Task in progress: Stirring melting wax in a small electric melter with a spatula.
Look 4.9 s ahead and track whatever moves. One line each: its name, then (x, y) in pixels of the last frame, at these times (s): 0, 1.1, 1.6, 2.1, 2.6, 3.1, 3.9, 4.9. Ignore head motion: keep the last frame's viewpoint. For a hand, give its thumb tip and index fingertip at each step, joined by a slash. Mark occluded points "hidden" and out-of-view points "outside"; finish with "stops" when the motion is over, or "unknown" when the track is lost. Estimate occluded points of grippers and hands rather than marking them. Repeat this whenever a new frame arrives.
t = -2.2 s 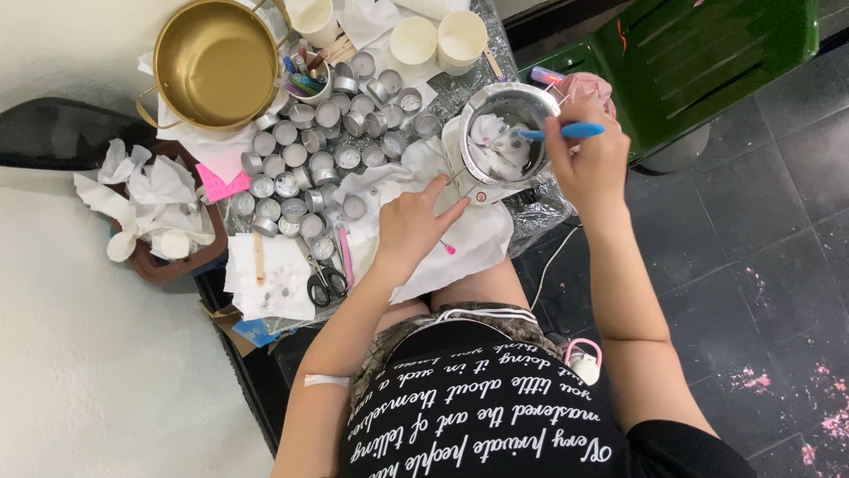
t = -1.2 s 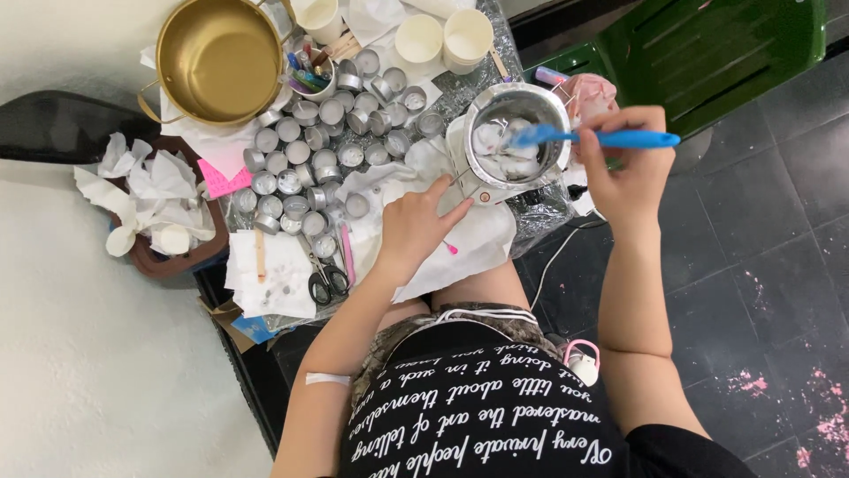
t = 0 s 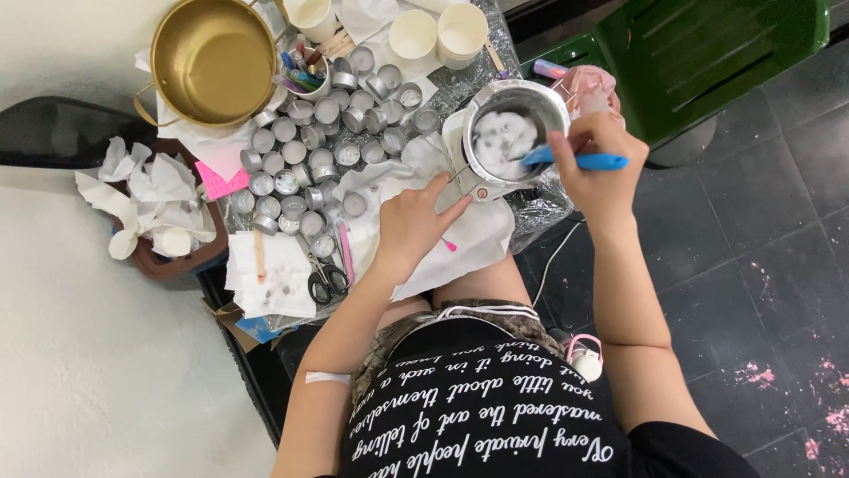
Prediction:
blue silicone spatula: (570, 159) (524, 106) (574, 145) (565, 79) (562, 106) (573, 135) (550, 98) (566, 123)
right hand: (557, 126)/(576, 134) (530, 105)/(532, 91) (583, 114)/(582, 150) (572, 34)/(567, 69) (575, 71)/(565, 95) (585, 103)/(575, 126) (561, 93)/(565, 82) (564, 128)/(572, 120)

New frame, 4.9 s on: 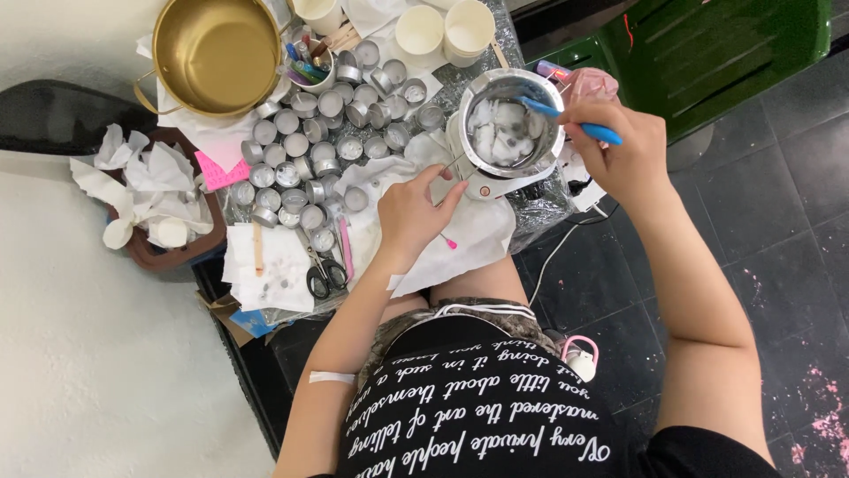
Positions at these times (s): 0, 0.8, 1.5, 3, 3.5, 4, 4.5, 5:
blue silicone spatula: (568, 119) (564, 125) (580, 125) (589, 140) (569, 129) (589, 115) (587, 137) (569, 114)
right hand: (565, 125)/(573, 117) (569, 84)/(565, 95) (594, 109)/(595, 112) (619, 126)/(604, 128) (599, 120)/(585, 121) (615, 100)/(606, 102) (611, 135)/(594, 127) (580, 105)/(577, 106)

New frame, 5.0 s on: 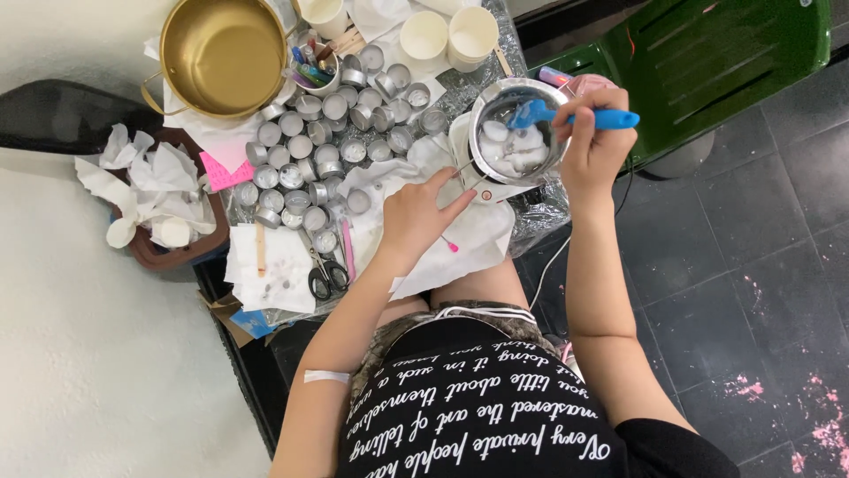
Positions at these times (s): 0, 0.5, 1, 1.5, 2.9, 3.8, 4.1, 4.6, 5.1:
blue silicone spatula: (573, 117) (568, 118) (587, 140) (581, 136) (572, 130) (594, 142) (597, 129) (565, 128) (575, 126)
right hand: (584, 108)/(581, 109) (583, 111)/(577, 110) (630, 132)/(611, 134) (615, 129)/(600, 131) (607, 118)/(593, 122) (628, 122)/(610, 133) (626, 106)/(607, 115) (573, 104)/(568, 118) (584, 110)/(582, 113)

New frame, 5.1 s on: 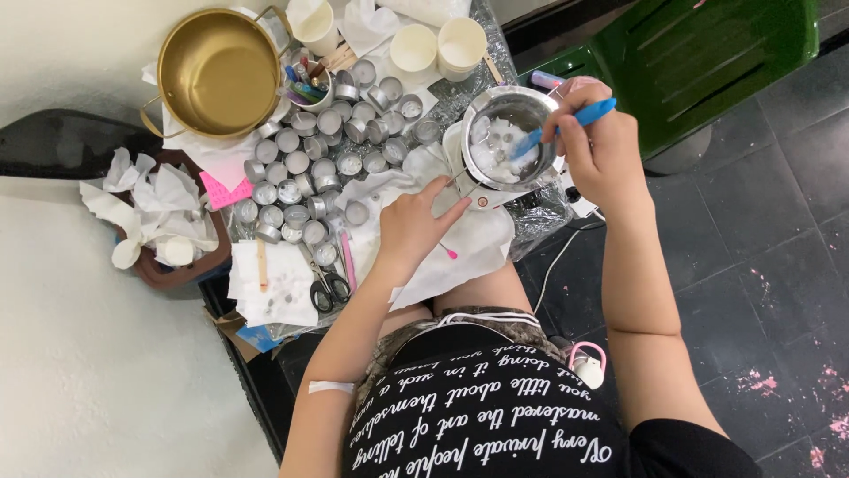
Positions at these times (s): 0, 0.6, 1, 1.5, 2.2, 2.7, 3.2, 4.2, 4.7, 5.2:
blue silicone spatula: (561, 127) (539, 105) (542, 99) (551, 118) (556, 101) (549, 105) (572, 118) (574, 127) (544, 125) (593, 116)
right hand: (569, 111)/(568, 115) (536, 80)/(535, 80) (539, 68)/(549, 68) (550, 107)/(554, 103) (552, 85)/(566, 73) (536, 80)/(532, 72) (563, 93)/(571, 87) (566, 108)/(573, 109) (529, 98)/(521, 94) (596, 105)/(592, 101)

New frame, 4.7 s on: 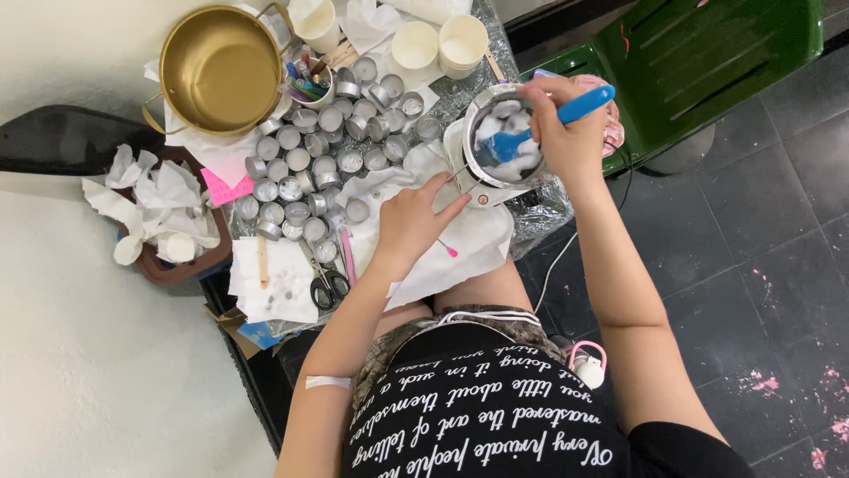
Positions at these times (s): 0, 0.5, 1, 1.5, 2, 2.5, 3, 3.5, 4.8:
blue silicone spatula: (548, 123) (597, 115) (562, 115) (535, 135) (591, 110) (585, 113) (578, 114) (555, 156) (571, 104)
right hand: (533, 96)/(525, 93) (600, 103)/(597, 100) (565, 98)/(569, 104) (533, 134)/(535, 132) (595, 97)/(589, 100) (598, 98)/(591, 100) (588, 102)/(586, 103) (569, 147)/(566, 151) (575, 81)/(569, 96)

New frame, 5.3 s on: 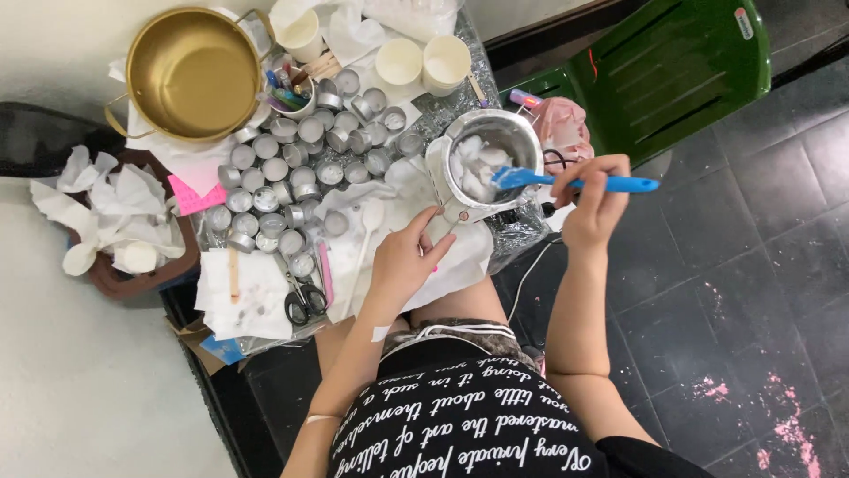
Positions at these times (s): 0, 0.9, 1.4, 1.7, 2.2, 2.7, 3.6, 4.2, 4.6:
blue silicone spatula: (574, 182) (527, 160) (532, 136) (554, 162) (515, 151) (543, 128) (550, 157) (524, 147) (522, 132)
right hand: (600, 171)/(589, 175) (528, 144)/(526, 154) (533, 117)/(530, 128) (569, 148)/(560, 153) (513, 133)/(512, 141) (537, 111)/(540, 121) (547, 137)/(543, 151) (527, 127)/(524, 146) (522, 105)/(521, 125)

